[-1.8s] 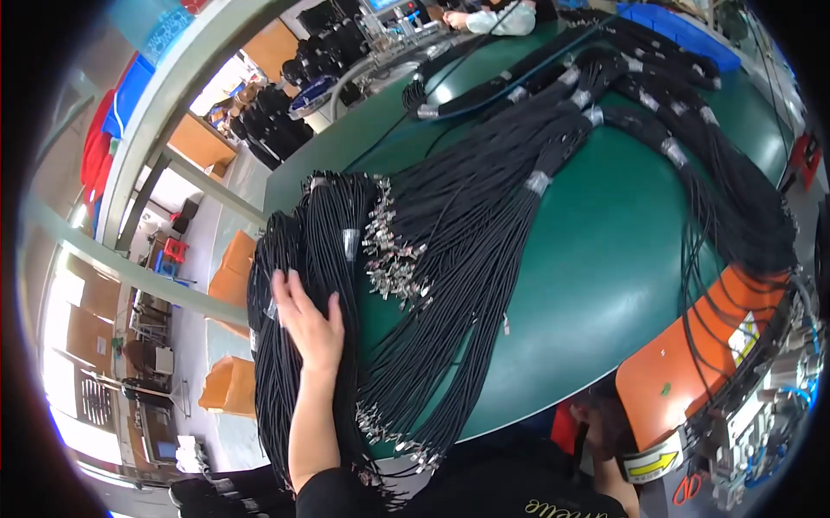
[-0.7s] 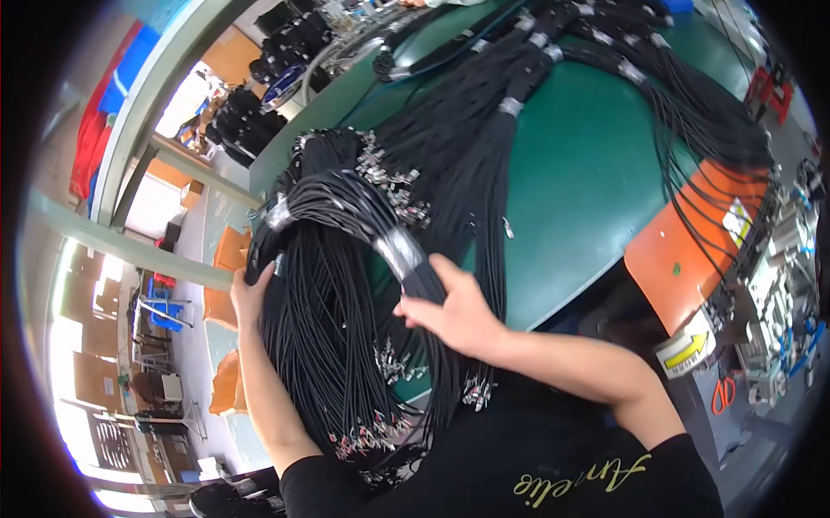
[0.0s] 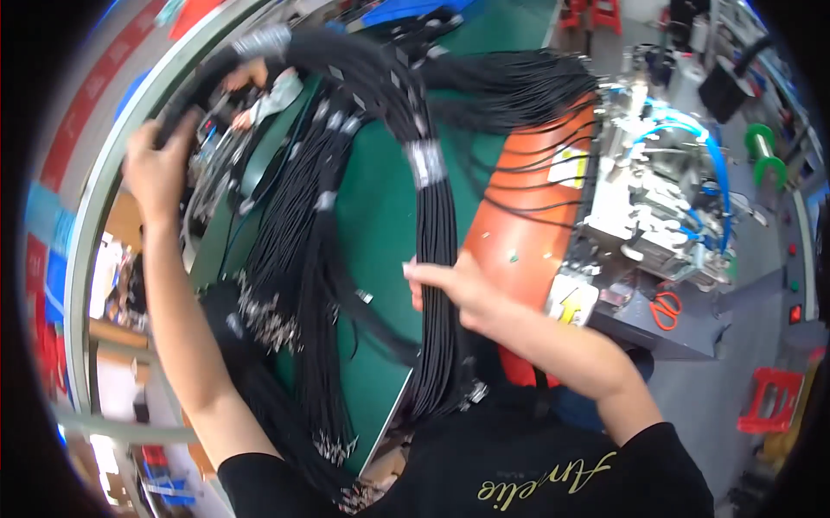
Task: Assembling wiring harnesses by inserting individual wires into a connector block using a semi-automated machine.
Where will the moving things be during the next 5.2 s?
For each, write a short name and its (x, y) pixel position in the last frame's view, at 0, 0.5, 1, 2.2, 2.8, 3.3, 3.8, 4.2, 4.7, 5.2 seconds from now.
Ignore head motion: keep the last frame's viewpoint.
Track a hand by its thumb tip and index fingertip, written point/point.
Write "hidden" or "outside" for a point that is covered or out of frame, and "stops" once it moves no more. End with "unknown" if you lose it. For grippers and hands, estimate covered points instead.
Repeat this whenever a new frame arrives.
taped bundle of black cables with stripped coloured wire ends: (389, 91) (466, 91) (462, 185) (465, 137) (478, 142) (498, 146) (512, 151) (518, 156) (517, 160) (514, 162)
taped bundle of black cables with metal plugs: (319, 253) (319, 253) (310, 266) (323, 169) (323, 169) hidden hidden hidden hidden hidden
left hand: (184, 122)/(161, 126) (380, 99)/(368, 88) (333, 328)/(325, 328) (474, 81)/(452, 82) (468, 92)/(446, 80) (532, 267)/(558, 248) (560, 275)/(567, 257) (574, 280)/(580, 267) (574, 286)/(581, 273) (565, 293)/(575, 280)
right hand: (400, 268)/(404, 269) (439, 140)/(439, 150) (443, 145)/(445, 146) (462, 186)/(483, 190) (544, 283)/(531, 277) (582, 307)/(566, 284) (588, 270)/(583, 260) (587, 273)/(586, 261) (584, 286)/(590, 260) (597, 286)/(589, 275)

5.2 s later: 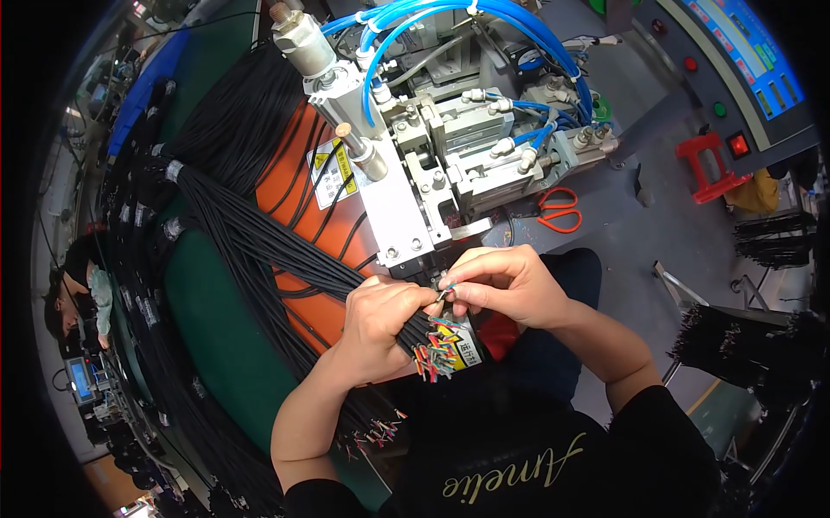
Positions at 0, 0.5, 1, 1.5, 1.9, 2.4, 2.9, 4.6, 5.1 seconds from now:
taped bundle of black cables with stripped coloured wire ends: (266, 246) (263, 244) (266, 245) (266, 245) (266, 246) (269, 244) (262, 238) (238, 244) (240, 237)
left hand: (434, 321)/(431, 305) (433, 321)/(437, 292) (425, 323)/(435, 273) (428, 321)/(443, 278) (426, 314)/(440, 276) (422, 314)/(440, 277) (418, 314)/(437, 276) (421, 343)/(411, 319) (415, 322)/(408, 303)
right hand: (460, 291)/(443, 288) (459, 286)/(463, 282) (457, 279)/(460, 274) (457, 284)/(458, 275) (456, 275)/(461, 269) (458, 275)/(461, 267) (450, 271)/(457, 265) (471, 338)/(463, 339) (467, 316)/(468, 311)

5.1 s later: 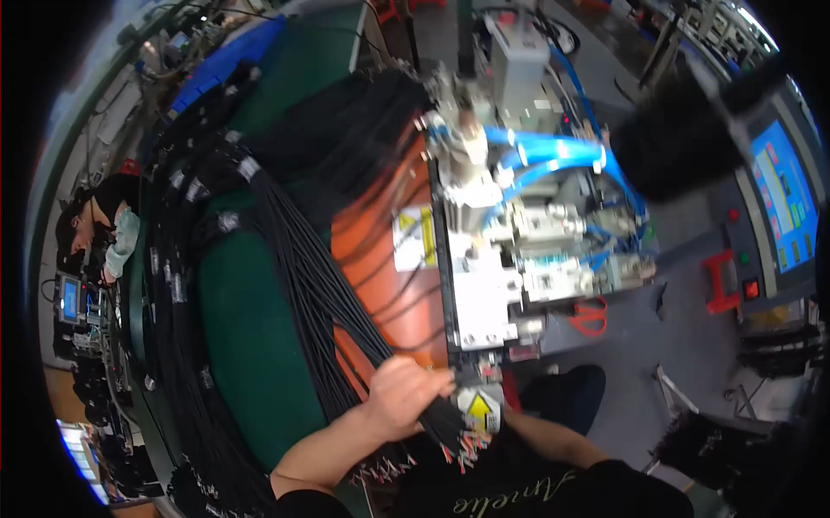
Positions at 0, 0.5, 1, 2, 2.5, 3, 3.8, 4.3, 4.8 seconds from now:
taped bundle of black cables with stripped coloured wire ends: (309, 272) (325, 299) (332, 296) stops
left hand: (452, 391)/(453, 376) (458, 387)/(463, 373) (472, 389)/(480, 373) (477, 390)/(476, 383) (461, 391)/(481, 359) (458, 401)/(475, 364) (456, 392)/(477, 364) stops
right hand: (472, 383)/(473, 379) (510, 379)/(503, 364) (485, 373)/(481, 355) (498, 377)/(485, 369) (501, 362)/(507, 361) (495, 364)/(499, 361) (496, 361)/(498, 359) (495, 366)/(496, 360) (492, 358)/(497, 354)

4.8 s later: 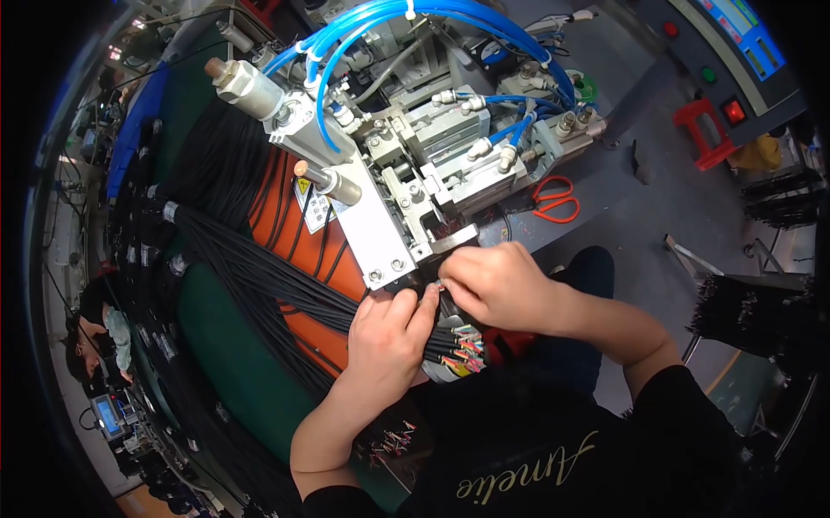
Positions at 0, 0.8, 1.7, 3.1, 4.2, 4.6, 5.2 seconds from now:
left hand: (421, 327)/(434, 289) (408, 330)/(404, 306) (440, 324)/(432, 309) (431, 334)/(431, 286) (430, 321)/(438, 286) (392, 333)/(399, 300) (428, 322)/(416, 306)
right hand: (449, 282)/(452, 275) (442, 325)/(422, 308) (435, 301)/(418, 289) (456, 289)/(458, 281) (453, 285)/(455, 276) (452, 281)/(454, 276) (443, 305)/(426, 293)

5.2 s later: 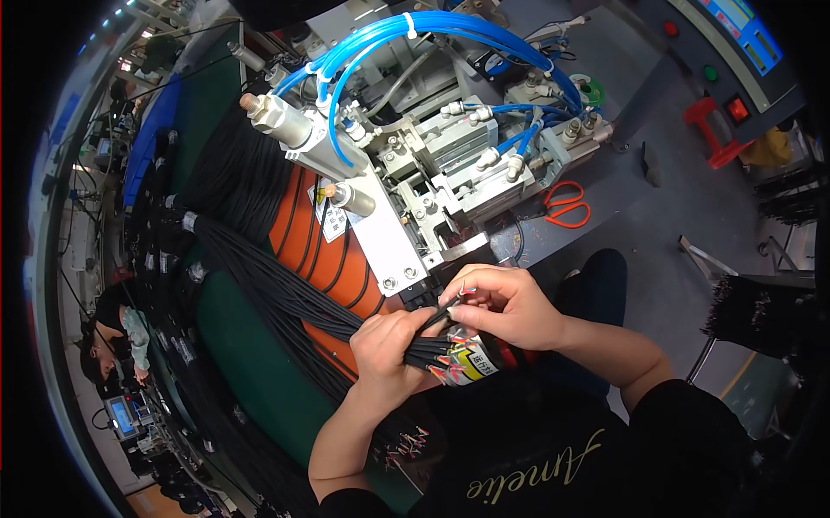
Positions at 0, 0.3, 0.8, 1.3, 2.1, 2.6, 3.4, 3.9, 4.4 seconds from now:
left hand: (440, 328)/(429, 312) (441, 327)/(428, 315) (447, 323)/(434, 314) (441, 339)/(434, 325) (441, 352)/(443, 332) (448, 322)/(440, 298) (446, 340)/(447, 297) (439, 339)/(450, 297) (432, 338)/(444, 299)
right hand: (455, 312)/(439, 300) (454, 309)/(437, 296) (450, 315)/(433, 294) (460, 311)/(442, 308) (467, 313)/(463, 308) (467, 295)/(465, 290) (469, 295)/(478, 291) (465, 298)/(471, 293) (464, 292)/(469, 284)

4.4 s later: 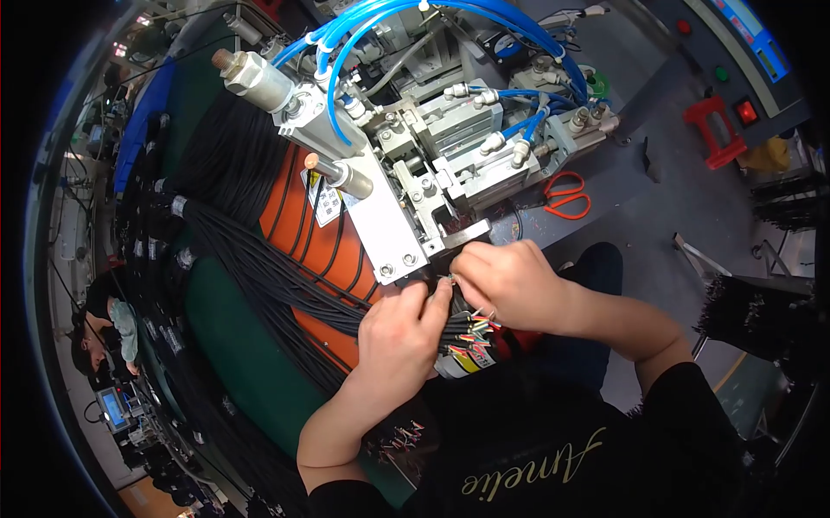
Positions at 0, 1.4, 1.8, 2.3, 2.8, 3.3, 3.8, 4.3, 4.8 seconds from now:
left hand: (428, 329)/(441, 288) (434, 316)/(424, 300) (434, 317)/(433, 284) (444, 317)/(436, 292) (448, 315)/(435, 298) (443, 332)/(438, 308) (444, 341)/(441, 308) (439, 331)/(438, 283) (436, 326)/(447, 285)
right hand: (461, 282)/(467, 274) (455, 286)/(432, 273) (456, 276)/(438, 274) (444, 309)/(431, 288) (457, 295)/(436, 294) (458, 293)/(447, 287) (461, 300)/(459, 295) (462, 288)/(468, 281) (465, 283)/(469, 279)

